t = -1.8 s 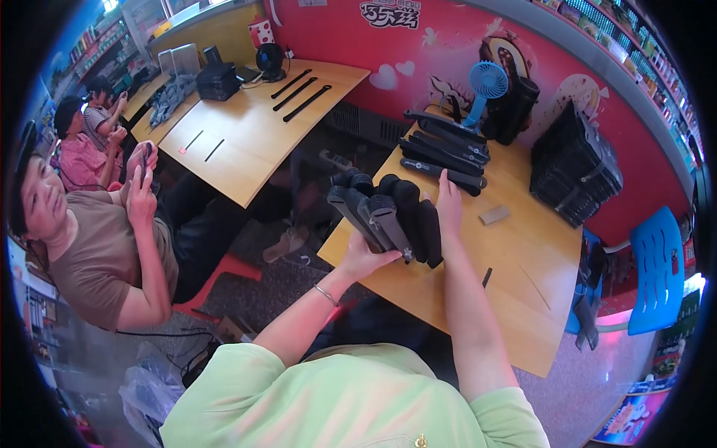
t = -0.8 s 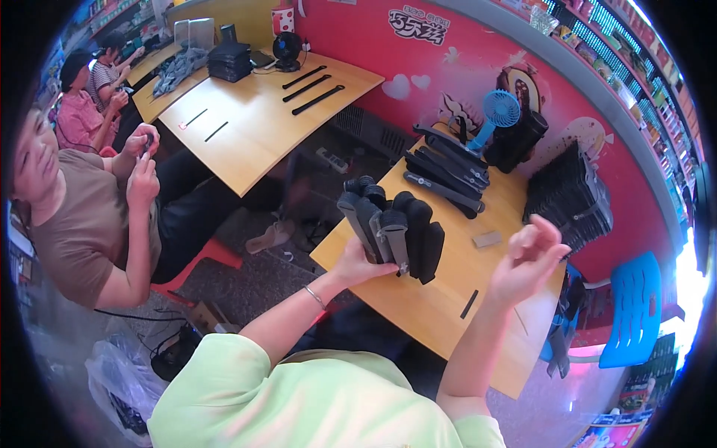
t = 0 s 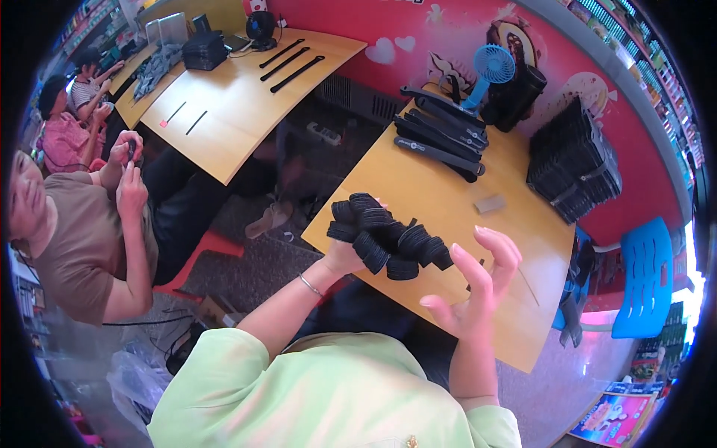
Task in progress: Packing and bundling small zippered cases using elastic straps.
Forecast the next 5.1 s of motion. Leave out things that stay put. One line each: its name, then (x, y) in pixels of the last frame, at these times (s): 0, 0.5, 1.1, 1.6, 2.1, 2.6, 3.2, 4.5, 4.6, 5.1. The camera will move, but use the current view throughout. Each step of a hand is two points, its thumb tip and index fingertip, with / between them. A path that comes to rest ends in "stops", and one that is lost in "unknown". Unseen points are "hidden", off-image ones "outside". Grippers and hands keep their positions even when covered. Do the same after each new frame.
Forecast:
bundle of black and grey fabric pieces: (384, 237) (389, 246) (393, 255) (386, 250) (383, 247) (379, 240) (413, 227) (396, 207) (391, 214) (373, 203)
left hand: (390, 237)/(388, 206) (392, 241)/(389, 210) (392, 242)/(385, 209) (390, 238)/(382, 202) (391, 239)/(383, 206) (398, 247)/(389, 211) (406, 252)/(393, 201) (403, 253)/(386, 204) (402, 251)/(388, 204) (386, 264)/(380, 219)
right hand: (422, 289)/(459, 240) (435, 268)/(442, 247) (391, 298)/(439, 263) (387, 310)/(386, 272) (380, 314)/(379, 268) (365, 313)/(359, 250) (482, 289)/(505, 210) (409, 256)/(467, 203) (409, 255)/(460, 203) (379, 267)/(434, 185)

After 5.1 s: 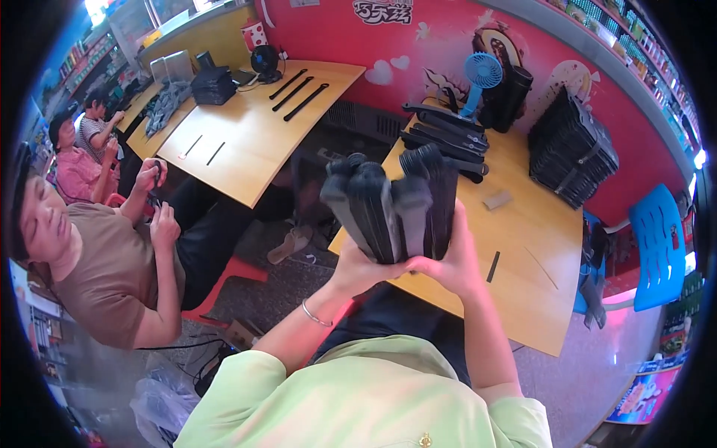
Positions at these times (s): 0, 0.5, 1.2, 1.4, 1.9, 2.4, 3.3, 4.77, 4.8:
bundle of black and grey fabric pieces: (392, 207) (365, 205) (358, 204) (360, 204) (366, 209) (364, 208) (365, 193) (407, 206) (398, 203)
left hand: (410, 262)/(400, 222) (381, 242)/(338, 192) (360, 238)/(366, 195) (370, 239)/(367, 197) (372, 253)/(361, 186) (382, 255)/(365, 187) (380, 238)/(375, 183) (385, 233)/(421, 179) (391, 236)/(422, 178)
right hand: (404, 261)/(443, 185) (394, 232)/(405, 207) (378, 221)/(386, 198) (378, 224)/(389, 204) (375, 240)/(389, 219) (379, 244)/(389, 221) (390, 245)/(392, 243) (535, 308)/(534, 287) (532, 308)/(531, 287)

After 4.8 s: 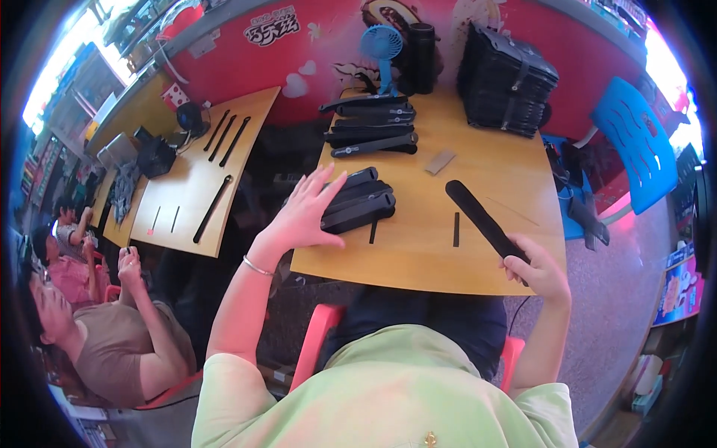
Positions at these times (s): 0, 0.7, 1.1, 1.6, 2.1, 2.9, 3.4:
thin stack of black fabric strips: (486, 226) (386, 298) (299, 255) (191, 264) (293, 350) (303, 358) hidden
left hand: (340, 237)/(346, 172) (346, 308)/(343, 287) (267, 288)/(252, 271) (209, 311)/(203, 297) (294, 350)/(306, 355) (309, 354)/(316, 358) (328, 352)/(335, 355)
right hand: (508, 258)/(501, 237) (427, 302)/(413, 276) (497, 230)/(491, 224) (526, 201)/(517, 203) (494, 221)/(487, 219) (492, 234)/(490, 233) (484, 235)/(486, 234)

